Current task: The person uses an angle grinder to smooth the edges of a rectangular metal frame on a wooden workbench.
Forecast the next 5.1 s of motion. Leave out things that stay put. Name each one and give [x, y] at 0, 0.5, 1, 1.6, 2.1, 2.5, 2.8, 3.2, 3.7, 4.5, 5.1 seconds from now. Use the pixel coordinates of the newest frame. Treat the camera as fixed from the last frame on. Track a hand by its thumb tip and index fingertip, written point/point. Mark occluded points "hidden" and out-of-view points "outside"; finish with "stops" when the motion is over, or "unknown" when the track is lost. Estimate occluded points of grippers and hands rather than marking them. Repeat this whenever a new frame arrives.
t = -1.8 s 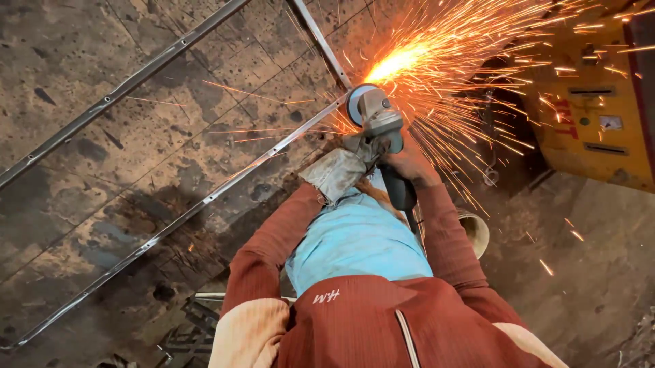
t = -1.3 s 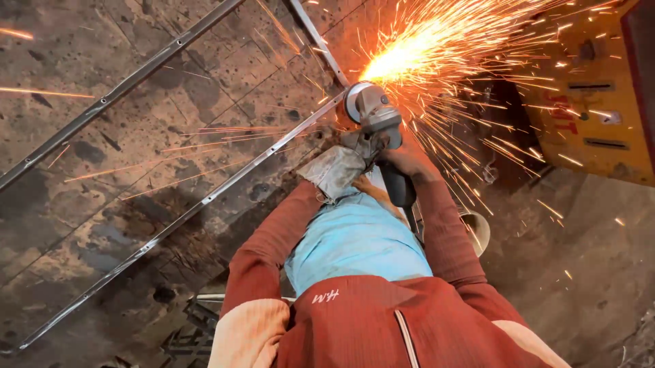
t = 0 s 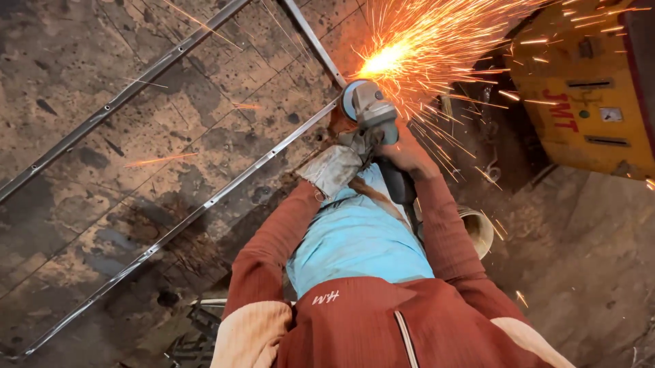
angle grinder with blue disc: [381, 127] [383, 127] [382, 129] [382, 127] [383, 129] [381, 127] [381, 126] [380, 123] [389, 137] [379, 138] [378, 143]
right hand: [374, 148]/[374, 124] [377, 149]/[374, 132] [376, 153]/[374, 131] [376, 149]/[375, 122] [378, 152]/[374, 129] [375, 153]/[374, 120] [377, 151]/[378, 118] [376, 147]/[376, 118] [388, 161]/[388, 145] [379, 167]/[378, 139] [378, 174]/[370, 151]

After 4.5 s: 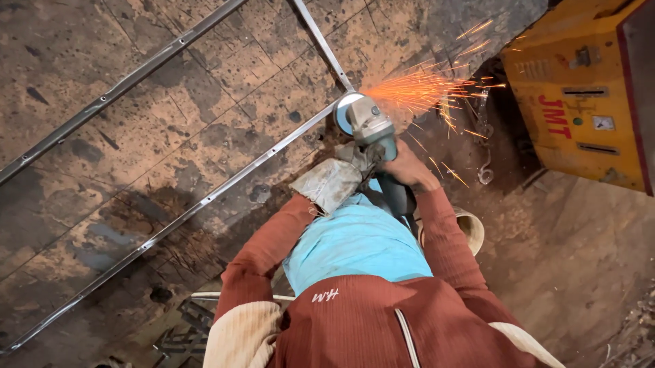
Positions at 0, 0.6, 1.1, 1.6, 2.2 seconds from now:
left hand: [349, 171]/[360, 174] [352, 174]/[362, 178] [361, 162]/[371, 165] [356, 172]/[367, 174] [350, 176]/[361, 179]
right hand: [377, 168]/[376, 140] [375, 175]/[368, 151] [373, 177]/[372, 144] [374, 176]/[374, 144] [377, 169]/[376, 147]

